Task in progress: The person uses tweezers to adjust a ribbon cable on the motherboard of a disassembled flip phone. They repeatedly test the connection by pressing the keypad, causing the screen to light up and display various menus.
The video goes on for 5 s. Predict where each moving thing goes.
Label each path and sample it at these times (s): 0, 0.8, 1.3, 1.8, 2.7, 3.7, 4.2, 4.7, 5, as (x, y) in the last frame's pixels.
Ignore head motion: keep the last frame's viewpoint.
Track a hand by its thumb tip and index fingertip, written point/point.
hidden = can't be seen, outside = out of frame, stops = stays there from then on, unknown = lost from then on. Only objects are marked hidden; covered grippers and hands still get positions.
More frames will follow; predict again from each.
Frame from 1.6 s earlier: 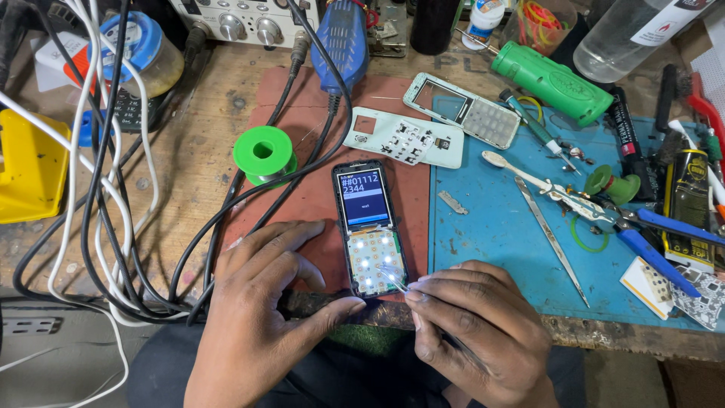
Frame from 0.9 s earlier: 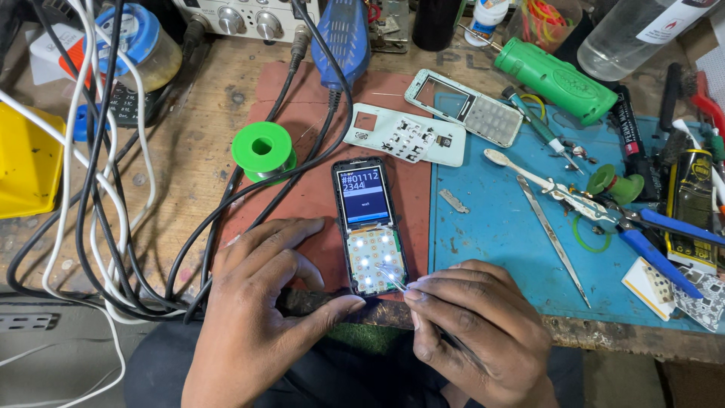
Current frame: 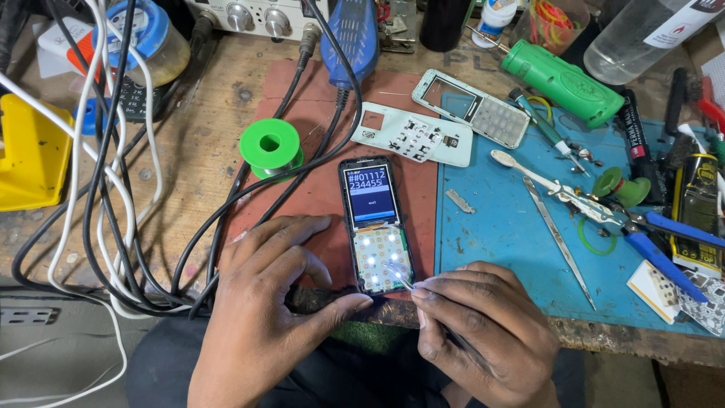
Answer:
curved metal tweezers: (428, 303) (447, 307) (447, 311) (419, 313) (411, 309) (448, 307) stops
left hand: (361, 308)/(318, 286) (363, 306)/(319, 286) (361, 307)/(317, 286) (360, 307)/(316, 287) (361, 308)/(319, 286) (381, 299)/(336, 278) (379, 300)/(336, 276) (403, 301)/(334, 158) (406, 300)/(342, 150)
right hand: (416, 310)/(421, 291) (425, 312)/(441, 291) (420, 314)/(437, 293) (413, 320)/(417, 311) (408, 316)/(408, 303) (433, 307)/(440, 286) (432, 303)/(442, 285) (435, 301)/(447, 284) (433, 304)/(447, 281)

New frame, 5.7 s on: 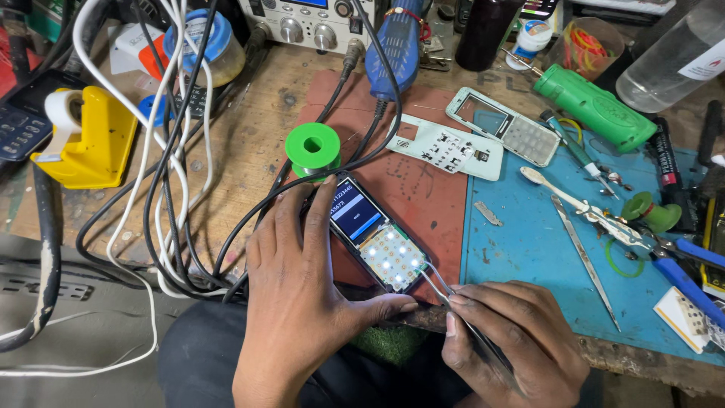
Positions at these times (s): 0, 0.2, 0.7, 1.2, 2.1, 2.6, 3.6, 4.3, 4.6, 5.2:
curved metal tweezers: (464, 316) (461, 317) (453, 314) (447, 308) (471, 304) (465, 304) (442, 319) stops
right hand: (447, 311)/(464, 295) (445, 313)/(460, 298) (443, 311)/(449, 293) (440, 312)/(445, 296) (454, 301)/(466, 281) (451, 298)/(459, 280) (440, 324)/(447, 310) (448, 329)/(457, 312) (452, 327)/(458, 309) (446, 325)/(455, 308)

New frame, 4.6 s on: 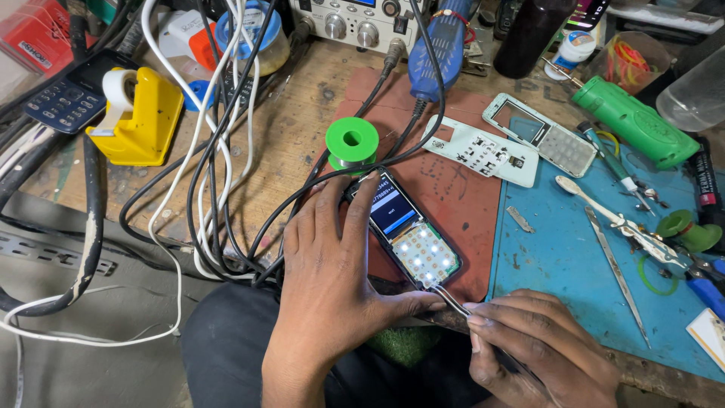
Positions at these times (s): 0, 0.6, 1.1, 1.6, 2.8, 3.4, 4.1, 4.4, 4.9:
curved metal tweezers: (472, 321) (468, 320) (487, 320) (486, 316) (486, 319) (504, 316) (498, 317) (501, 317) (491, 291)
right hand: (472, 332)/(482, 315) (467, 330)/(479, 313) (474, 322)/(486, 306) (473, 322)/(489, 304) (472, 323)/(486, 305) (478, 318)/(502, 294) (474, 316)/(495, 295) (477, 320)/(499, 297) (473, 284)/(486, 262)

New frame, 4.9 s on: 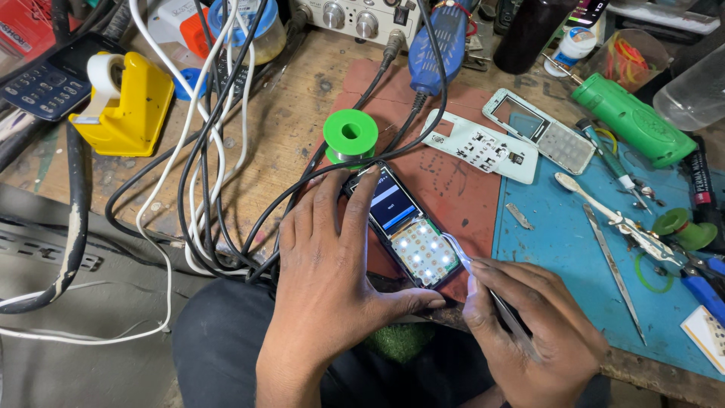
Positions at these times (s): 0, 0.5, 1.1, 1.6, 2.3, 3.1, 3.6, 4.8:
curved metal tweezers: (488, 288) (480, 288) (478, 289) (464, 292) (467, 293) (459, 298) (459, 299) (464, 289)
right hand: (470, 280)/(484, 259) (462, 282)/(473, 261) (463, 284)/(475, 263) (448, 288)/(461, 263) (449, 293)/(462, 265) (444, 292)/(458, 272) (443, 294)/(454, 271) (447, 285)/(458, 261)

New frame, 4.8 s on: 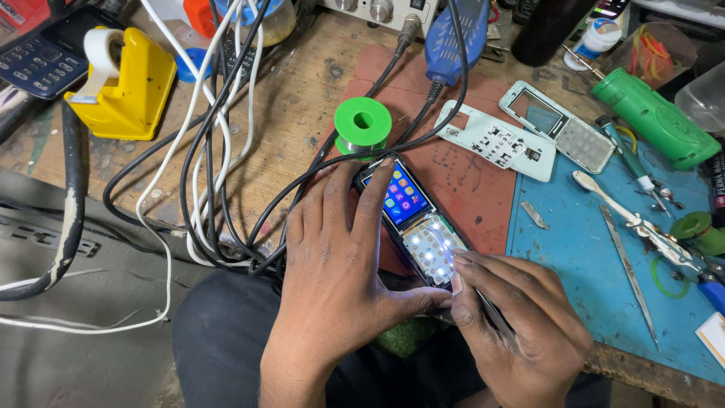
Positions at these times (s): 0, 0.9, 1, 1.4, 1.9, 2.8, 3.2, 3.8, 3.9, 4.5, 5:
right hand: (455, 283)/(468, 259) (465, 276)/(479, 258) (463, 277)/(477, 259) (460, 281)/(473, 261) (464, 284)/(481, 265) (463, 280)/(478, 263) (462, 280)/(475, 262) (462, 283)/(478, 264) (462, 282)/(477, 264) stops

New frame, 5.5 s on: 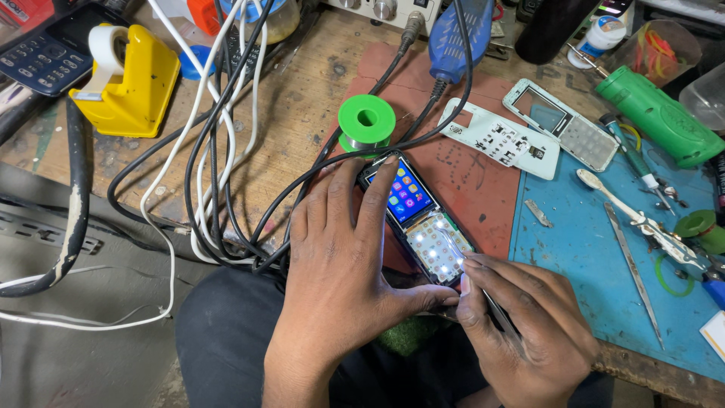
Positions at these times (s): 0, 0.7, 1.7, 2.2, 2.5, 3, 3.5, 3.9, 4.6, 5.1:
right hand: (464, 280)/(478, 262) (461, 282)/(473, 261) (466, 279)/(480, 261) (464, 282)/(476, 261) (466, 280)/(480, 262) (462, 284)/(473, 263) (464, 285)/(473, 261) (468, 296)/(486, 270) (460, 298)/(476, 271) (456, 294)/(473, 268)

